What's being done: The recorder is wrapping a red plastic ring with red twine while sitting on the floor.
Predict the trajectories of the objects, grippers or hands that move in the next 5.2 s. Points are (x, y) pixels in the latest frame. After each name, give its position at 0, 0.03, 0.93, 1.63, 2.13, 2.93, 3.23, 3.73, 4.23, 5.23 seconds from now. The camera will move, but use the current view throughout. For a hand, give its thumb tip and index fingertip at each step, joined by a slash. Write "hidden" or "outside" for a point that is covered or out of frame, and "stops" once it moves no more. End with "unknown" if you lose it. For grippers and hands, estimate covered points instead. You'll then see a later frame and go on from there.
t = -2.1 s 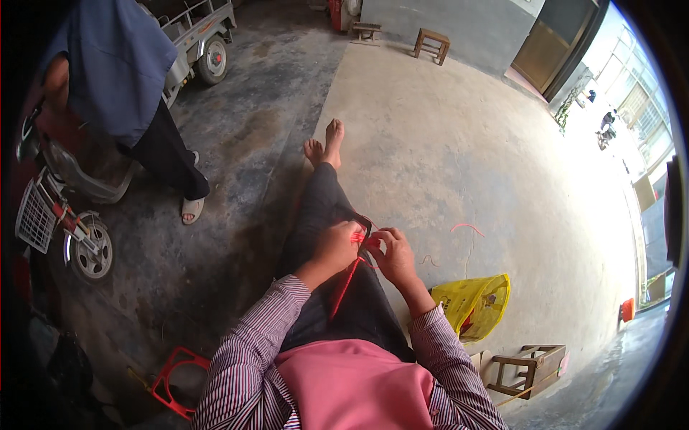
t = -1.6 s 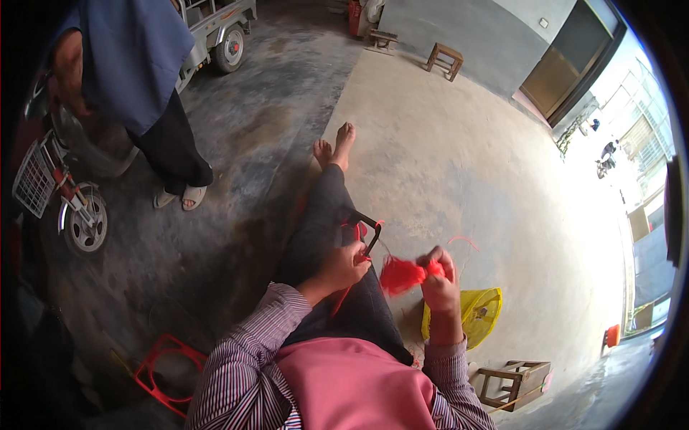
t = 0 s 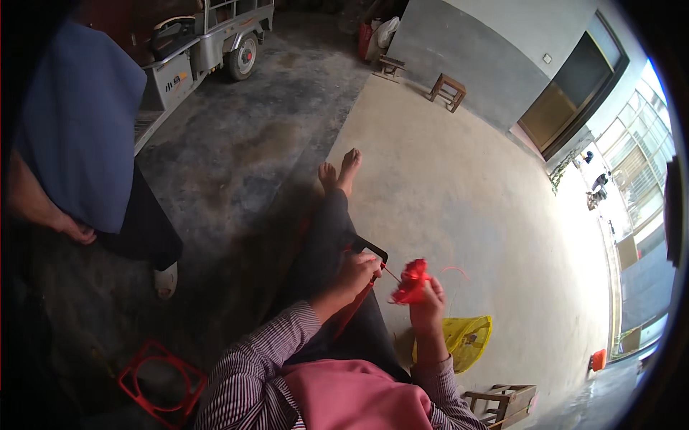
red twine bundle: (411, 283) (424, 288) (423, 292) (401, 265) (417, 309) (509, 407) (400, 279) (419, 280) (452, 338) (383, 264)
left hand: (379, 258)/(381, 267) (379, 260)/(380, 268) (421, 302)/(422, 290) (389, 261)/(386, 257) (371, 277)/(370, 263) (377, 276)/(375, 270) (364, 238)/(366, 254) (381, 246)/(380, 262) (372, 259)/(368, 267) (371, 260)/(377, 248)
right hand: (408, 290)/(412, 275) (424, 290)/(423, 278) (428, 289)/(415, 279) (390, 268)/(389, 258) (436, 304)/(425, 291) (517, 410)/(504, 398) (398, 286)/(403, 279) (423, 280)/(422, 267) (457, 330)/(451, 330) (384, 274)/(391, 262)

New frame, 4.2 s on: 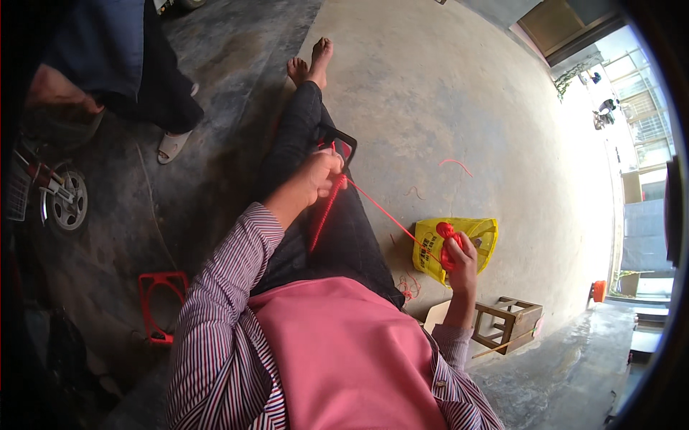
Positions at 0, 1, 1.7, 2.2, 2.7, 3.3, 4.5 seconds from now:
red twine bundle: (449, 246) (358, 160) (457, 307) (348, 165) (450, 209) (386, 210) (364, 286)
black plastic ring frame partly covered in red twine: (333, 183) (339, 188) (337, 180) (335, 188) (336, 184) (341, 172) (340, 183)
left hand: (345, 155)/(342, 165) (343, 157)/(347, 142) (356, 178)/(354, 164) (337, 147)/(332, 158) (348, 148)/(346, 161) (380, 222)/(387, 200) (356, 182)/(354, 169)
right hand: (454, 237)/(448, 236) (361, 172)/(370, 158) (458, 341)/(450, 306) (351, 173)/(357, 157) (458, 208)/(437, 185) (394, 203)/(367, 206) (364, 291)/(383, 267)

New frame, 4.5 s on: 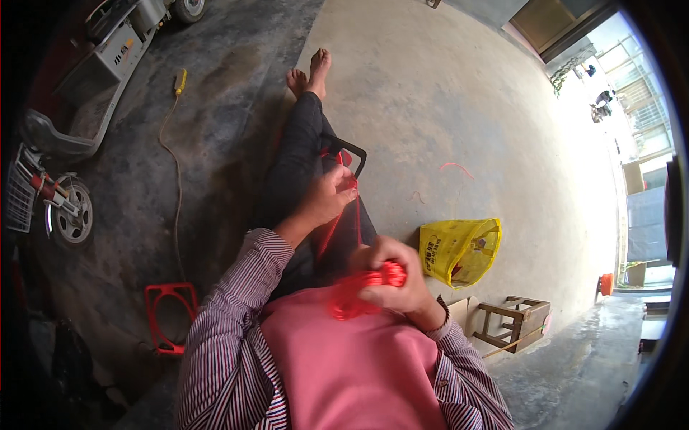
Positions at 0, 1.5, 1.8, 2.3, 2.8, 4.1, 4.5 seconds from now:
red twine bundle: (367, 288) (466, 254) (430, 224) (338, 160) (402, 239) (413, 169) (430, 220)
left hand: (356, 189)/(354, 177) (346, 158)/(345, 167) (355, 189)/(349, 186) (326, 158)/(344, 148) (352, 186)/(350, 175) (348, 148)/(348, 162) (346, 166)/(343, 170)
right hand: (368, 293)/(385, 269) (474, 251)/(461, 238) (436, 224)/(420, 219) (369, 175)/(370, 161) (415, 243)/(409, 228) (400, 178)/(401, 163) (437, 219)/(426, 207)

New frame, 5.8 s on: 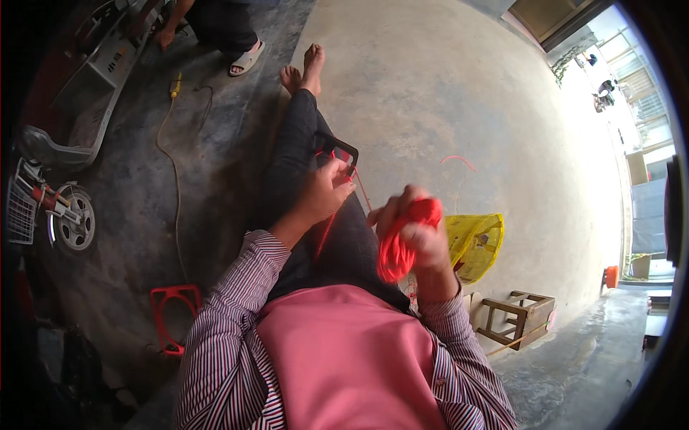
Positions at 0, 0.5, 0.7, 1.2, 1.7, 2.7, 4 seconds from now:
red twine bundle: (407, 234) (480, 310) (393, 188) (356, 171) (469, 251) (353, 161) (336, 166)
left hand: (351, 182)/(349, 173) (355, 170)/(351, 159) (337, 142)/(342, 149) (343, 142)/(341, 159) (343, 162)/(342, 162) (339, 161)/(341, 151) (331, 138)/(335, 150)
right hand: (395, 230)/(399, 215) (456, 323)/(472, 281) (394, 198)/(398, 185) (356, 181)/(366, 153) (477, 240)/(466, 235) (360, 174)/(366, 158) (353, 178)/(358, 155)

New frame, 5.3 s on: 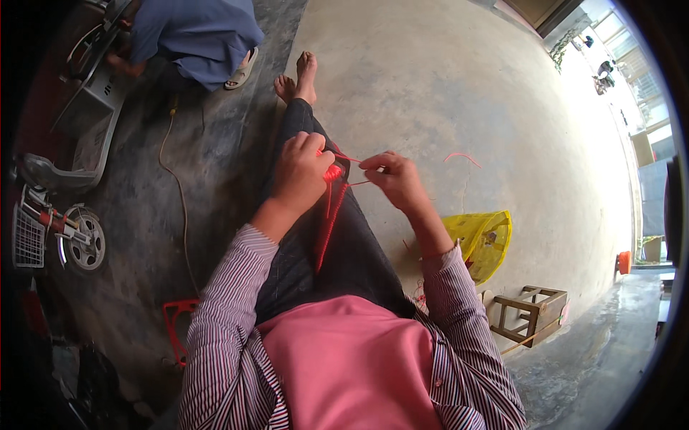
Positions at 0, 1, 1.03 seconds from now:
red twine bundle: (328, 168) (470, 328) (474, 340)
left hand: (325, 162)/(332, 160) (352, 184)/(348, 176) (348, 173)/(343, 167)
right hand: (366, 172)/(364, 165) (461, 313)/(458, 270) (486, 325)/(478, 283)

